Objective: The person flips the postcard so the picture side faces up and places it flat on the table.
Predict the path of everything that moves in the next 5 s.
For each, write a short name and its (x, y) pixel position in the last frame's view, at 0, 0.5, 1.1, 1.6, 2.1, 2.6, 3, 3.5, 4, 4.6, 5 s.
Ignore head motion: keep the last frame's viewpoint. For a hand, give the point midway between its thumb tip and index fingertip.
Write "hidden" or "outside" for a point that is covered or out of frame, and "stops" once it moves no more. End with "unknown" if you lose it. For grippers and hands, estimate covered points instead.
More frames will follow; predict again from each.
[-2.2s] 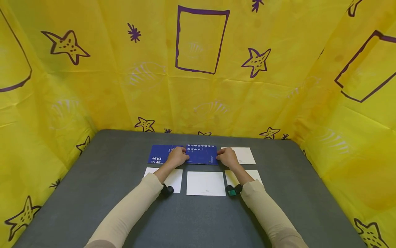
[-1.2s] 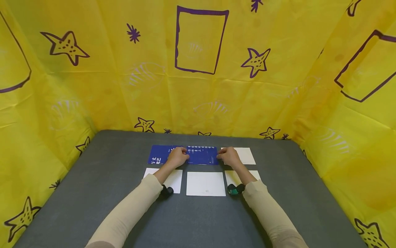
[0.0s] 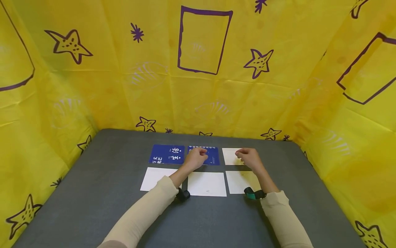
left hand: (205, 155) (217, 161) (225, 164) (229, 164) (228, 163) (224, 163) (222, 161) (222, 159) (220, 158) stops
right hand: (235, 154) (241, 157) (251, 157) (251, 160) (250, 157) (253, 160) (254, 161) (254, 160) stops

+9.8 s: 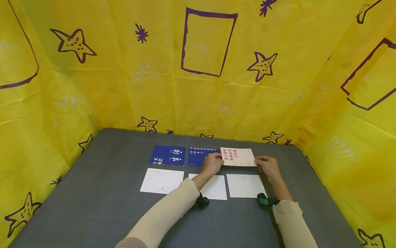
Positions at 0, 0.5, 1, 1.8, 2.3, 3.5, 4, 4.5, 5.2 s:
left hand: (221, 159) (222, 162) (223, 164) (222, 160) (216, 163) (186, 167) (173, 170) (159, 172) (145, 181)
right hand: (254, 161) (254, 162) (255, 164) (254, 161) (246, 158) (207, 167) (194, 173) (183, 181) (179, 187)

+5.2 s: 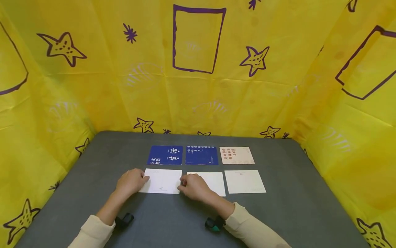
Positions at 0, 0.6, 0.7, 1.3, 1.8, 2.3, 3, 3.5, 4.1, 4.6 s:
pale pink postcard with red and grey text: (161, 181) (162, 181) (161, 181) (162, 181) (161, 177) (162, 175) (164, 172) (164, 173) stops
left hand: (142, 182) (145, 179) (145, 180) (137, 179) (137, 180) (140, 177) (143, 172) stops
right hand: (176, 186) (174, 187) (175, 187) (176, 186) (179, 181) (181, 177) (182, 172) (182, 173) stops

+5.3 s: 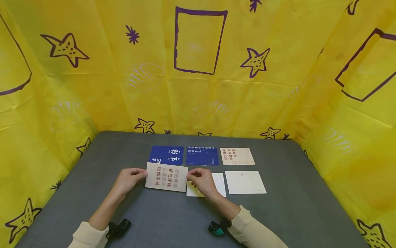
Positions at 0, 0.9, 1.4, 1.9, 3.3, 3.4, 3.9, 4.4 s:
pale pink postcard with red and grey text: (166, 177) (165, 180) (164, 181) (164, 185) (161, 186) stops
left hand: (143, 175) (142, 178) (141, 180) (141, 184) (154, 179) (158, 179) (174, 182) (183, 185)
right hand: (184, 178) (184, 178) (183, 182) (182, 184) (188, 180) (191, 179) (206, 179) (216, 183)

